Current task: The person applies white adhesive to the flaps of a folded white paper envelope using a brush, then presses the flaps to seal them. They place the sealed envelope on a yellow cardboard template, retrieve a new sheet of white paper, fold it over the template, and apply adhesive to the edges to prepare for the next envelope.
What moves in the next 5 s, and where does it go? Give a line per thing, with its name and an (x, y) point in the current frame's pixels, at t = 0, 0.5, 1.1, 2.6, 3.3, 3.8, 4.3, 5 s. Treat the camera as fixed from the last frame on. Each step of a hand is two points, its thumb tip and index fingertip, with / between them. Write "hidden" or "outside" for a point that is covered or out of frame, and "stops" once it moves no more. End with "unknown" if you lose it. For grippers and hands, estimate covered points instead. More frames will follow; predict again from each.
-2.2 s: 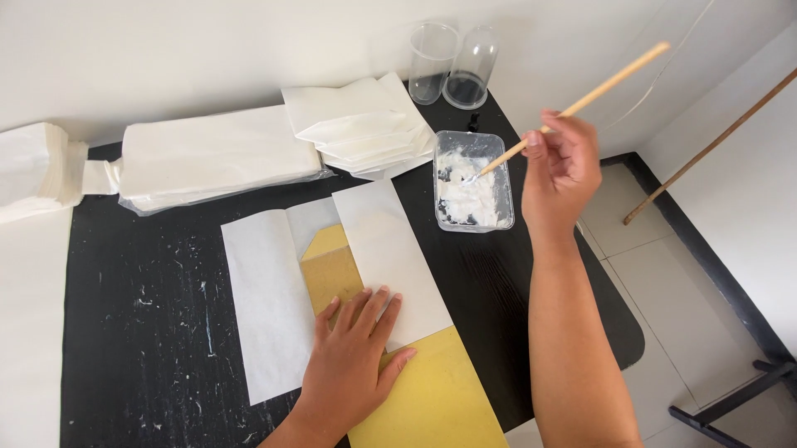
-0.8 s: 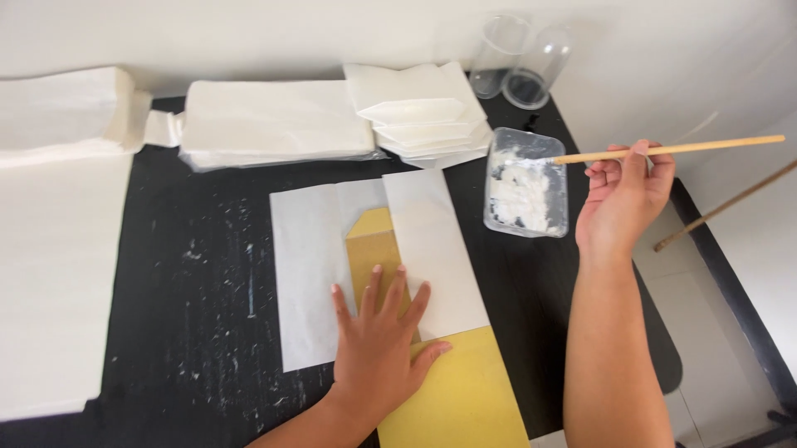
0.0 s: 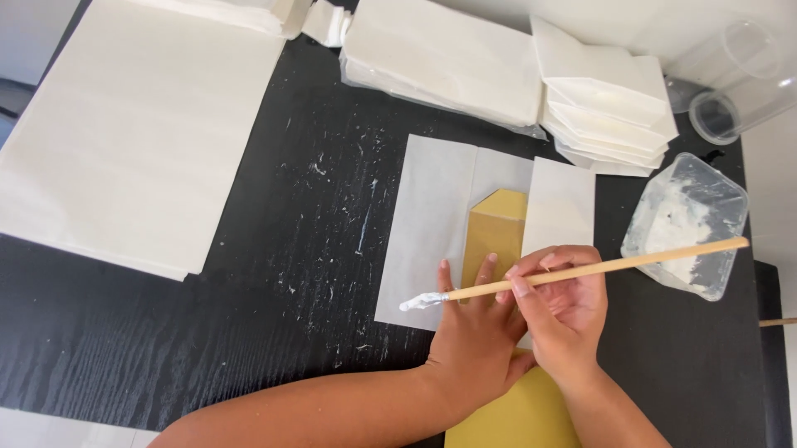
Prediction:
wooden-handled glue brush: (574, 273) (554, 295) (552, 297) (547, 285) (541, 289) stops
left hand: (541, 355)/(540, 288) (532, 344)/(538, 280) (531, 341)/(525, 274) (537, 351)/(529, 280) (532, 347)/(528, 282) (529, 347)/(527, 282) (530, 347)/(527, 281) (530, 347)/(535, 284)
right hand: (517, 283)/(544, 273) (485, 303)/(503, 296) (481, 303)/(500, 296) (493, 291)/(511, 288) (484, 292)/(501, 289) (483, 293)/(499, 290) (485, 293)/(501, 292) (485, 301)/(500, 300)

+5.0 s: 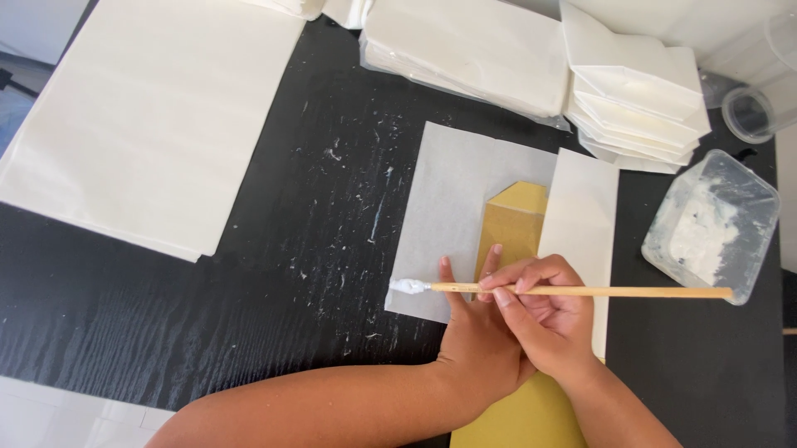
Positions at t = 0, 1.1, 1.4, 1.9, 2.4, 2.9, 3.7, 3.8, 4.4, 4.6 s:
wooden-handled glue brush: (560, 290) (589, 294) (538, 246) (510, 225) (522, 232) (527, 225) (529, 219) (529, 221) (541, 209) (531, 220)
left hand: (543, 343)/(551, 279) (561, 357)/(543, 290) stops
right hand: (501, 295)/(516, 294) (639, 301)/(547, 290) (554, 302)/(540, 290) (528, 227)/(494, 220) (504, 245)/(487, 234) (507, 239)/(491, 228) (519, 222)/(491, 228) (517, 223)/(490, 229) (522, 210)/(496, 214) (518, 219)/(490, 229)

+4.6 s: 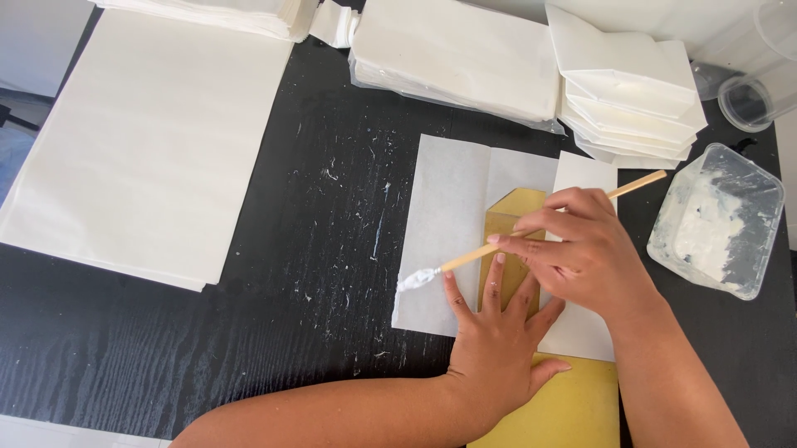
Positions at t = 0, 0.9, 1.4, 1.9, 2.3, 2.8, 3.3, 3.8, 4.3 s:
wooden-handled glue brush: (532, 231) (536, 222) (551, 207) (506, 232) (504, 237) (501, 239) (503, 233) (522, 213) (518, 215)
right hand: (519, 230)/(492, 243) (514, 222)/(495, 229) (531, 206)/(509, 213) (504, 239)/(484, 230) (499, 246)/(479, 239) (496, 246)/(478, 238) (497, 238)/(478, 233) (504, 221)/(492, 210) (505, 224)/(490, 212)

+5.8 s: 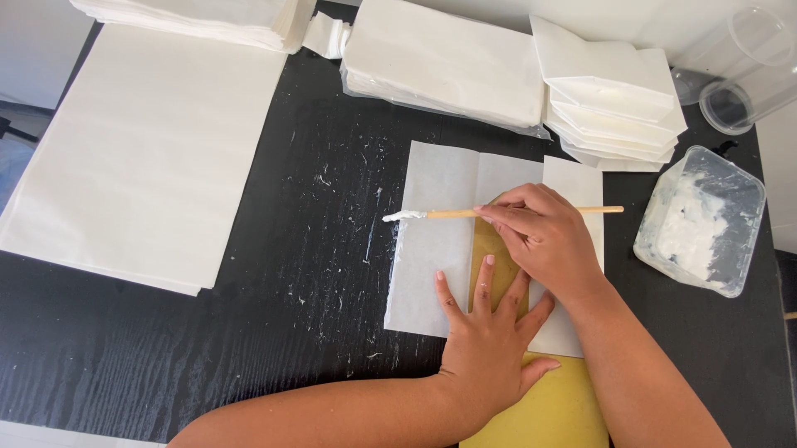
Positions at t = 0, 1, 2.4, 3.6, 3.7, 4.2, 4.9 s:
wooden-handled glue brush: (503, 213) (507, 202) (506, 189) (509, 189) (510, 186) (501, 189) (508, 180)
right hand: (493, 213)/(477, 211) (498, 203)/(481, 198) (491, 200)/(472, 191) (489, 197)/(471, 191) (491, 195)/(473, 189) (480, 199)/(467, 192) (484, 189)/(472, 181)

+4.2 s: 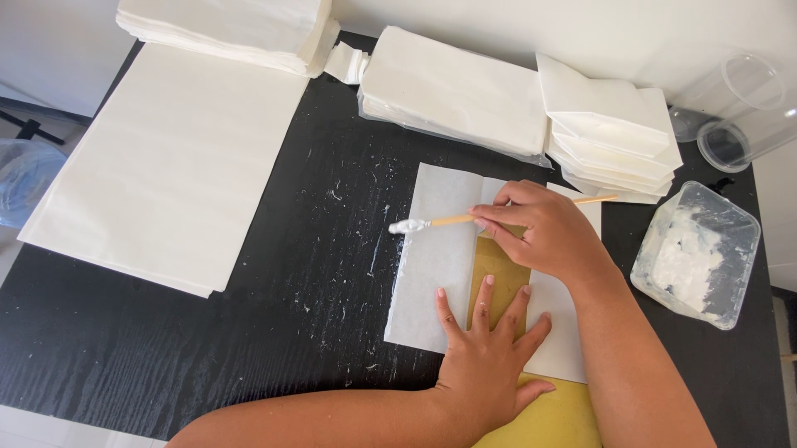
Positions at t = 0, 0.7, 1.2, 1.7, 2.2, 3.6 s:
wooden-handled glue brush: (503, 213) (510, 205) (509, 209) (517, 197) (511, 202) (510, 194)
right hand: (483, 221)/(471, 214) (487, 213)/(476, 204) (484, 215)/(474, 208) (490, 201)/(482, 195) (491, 205)/(481, 199) (485, 200)/(475, 192)

